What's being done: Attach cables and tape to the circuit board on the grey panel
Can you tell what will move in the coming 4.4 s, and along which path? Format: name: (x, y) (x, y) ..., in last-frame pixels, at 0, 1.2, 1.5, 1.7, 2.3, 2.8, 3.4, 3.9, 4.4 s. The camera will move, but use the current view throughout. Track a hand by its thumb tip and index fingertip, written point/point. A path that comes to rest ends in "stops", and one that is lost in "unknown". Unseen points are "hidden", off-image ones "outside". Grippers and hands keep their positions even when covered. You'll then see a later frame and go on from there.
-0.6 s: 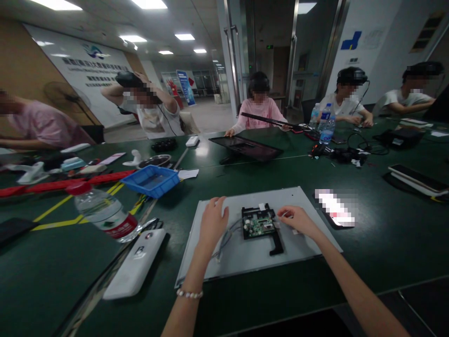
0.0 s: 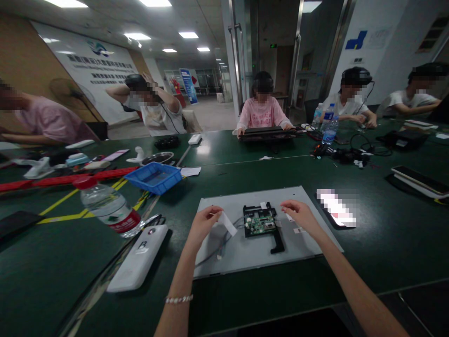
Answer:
small white tape piece: (278, 224) (278, 224) (278, 224) (278, 224) (278, 224) (280, 223) (288, 215) hidden hidden
left hand: (221, 213)/(223, 211) (226, 240)/(230, 227) (228, 241)/(232, 231) (227, 241)/(231, 230) (230, 240)/(230, 226) (240, 240)/(238, 231) (222, 232)/(225, 232) (223, 231)/(224, 226) (226, 235)/(227, 224)
right hand: (285, 209)/(281, 206) (239, 240)/(238, 241) (238, 245)/(235, 245) (237, 256)/(232, 247) (232, 286)/(230, 246) (284, 223)/(279, 216) (289, 216)/(289, 217) (270, 212)/(265, 206) (281, 195)/(276, 193)

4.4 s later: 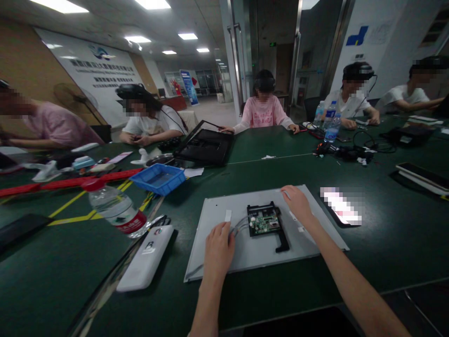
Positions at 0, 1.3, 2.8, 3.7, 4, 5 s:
small white tape piece: hidden (285, 198) hidden (296, 207) (294, 213) (281, 219)
left hand: (231, 233)/(232, 223) (242, 195)/(242, 199) (261, 232)/(252, 200) (271, 230)/(273, 208) (278, 235)/(282, 220) (276, 233)/(284, 226)
right hand: (284, 193)/(279, 192) (291, 199)/(286, 197) (256, 206)/(254, 208) (298, 209)/(293, 203) (299, 215)/(295, 210) (285, 221)/(281, 221)

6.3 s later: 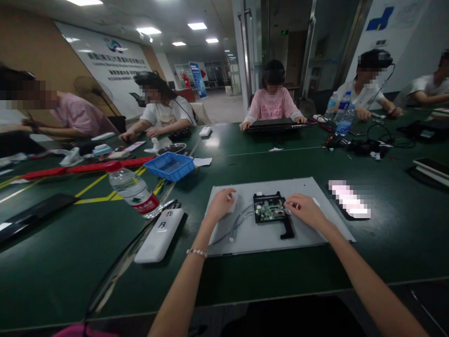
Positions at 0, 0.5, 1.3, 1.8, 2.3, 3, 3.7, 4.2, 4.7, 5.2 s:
long white tape strip: (234, 201) (237, 210) (239, 219) (239, 216) (239, 219) (240, 221) (239, 216) (231, 208) hidden hidden
small white tape piece: (288, 211) (288, 211) (288, 211) (288, 211) (288, 211) (288, 211) (290, 209) (289, 209) (293, 204) (300, 200)
left hand: (232, 199)/(236, 193) (233, 201)/(234, 201) (235, 215)/(239, 213) (238, 226)/(240, 215) (241, 227)/(241, 214) (245, 228)/(243, 215) (244, 229)/(248, 225) (233, 218)/(236, 217) (260, 194)/(261, 188) (262, 184)/(262, 186)
right hand: (287, 205)/(285, 207) (282, 205)/(275, 196) (246, 229)/(245, 230) (242, 271)/(242, 234) (244, 266)/(242, 234) (250, 263)/(243, 240) (295, 207)/(293, 203) (293, 206)/(291, 205) (295, 206)/(294, 205) (303, 197)/(302, 194)

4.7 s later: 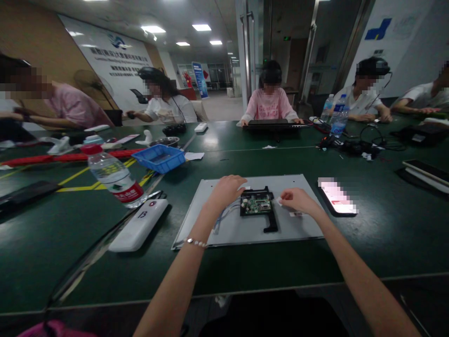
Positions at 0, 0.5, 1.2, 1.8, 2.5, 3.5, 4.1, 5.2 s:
left hand: (245, 189)/(247, 183) (250, 180)/(250, 182) (238, 184)/(236, 178) (237, 191)/(236, 184) stops
right hand: (281, 202)/(281, 202) (290, 194)/(290, 192) (285, 191)/(282, 187) (281, 192)/(278, 187) (281, 192)/(277, 187) (289, 201)/(282, 197) (288, 201)/(285, 199) unknown

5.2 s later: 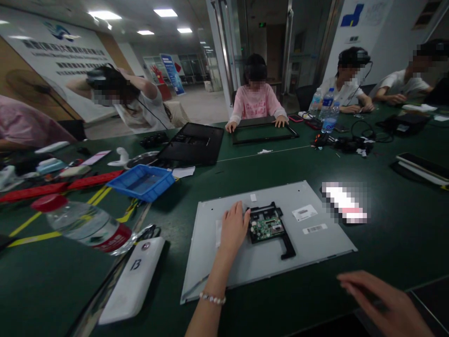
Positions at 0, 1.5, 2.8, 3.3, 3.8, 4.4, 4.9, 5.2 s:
small white tape piece: hidden hidden hidden (297, 213) (298, 213) (291, 225) stops
left hand: (249, 212)/(244, 203) (251, 216)/(246, 205) (253, 215)/(251, 207) (276, 225)/(275, 212) (285, 233)/(287, 223) (284, 232)/(286, 222) (289, 240)/(292, 230) (288, 239)/(291, 231)

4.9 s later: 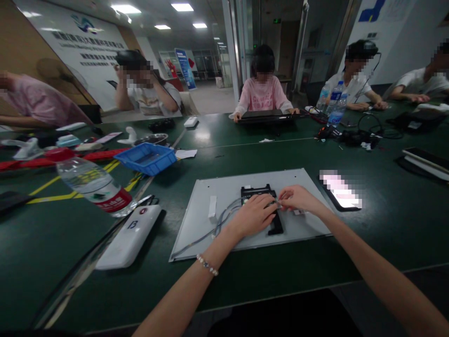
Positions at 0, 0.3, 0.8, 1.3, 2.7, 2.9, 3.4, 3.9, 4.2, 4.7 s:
long white tape strip: (212, 207) (212, 207) (212, 207) (212, 207) (212, 207) (212, 207) (212, 207) (212, 204) (214, 206) (223, 212)
left hand: (275, 216)/(280, 209) (274, 216)/(278, 209) (258, 199)/(262, 188) (209, 187)/(212, 184) (218, 191)/(221, 189) (217, 191)/(220, 189) (209, 189)/(212, 185) (214, 200)/(217, 193) (212, 195)/(213, 195) (221, 200)/(223, 201)

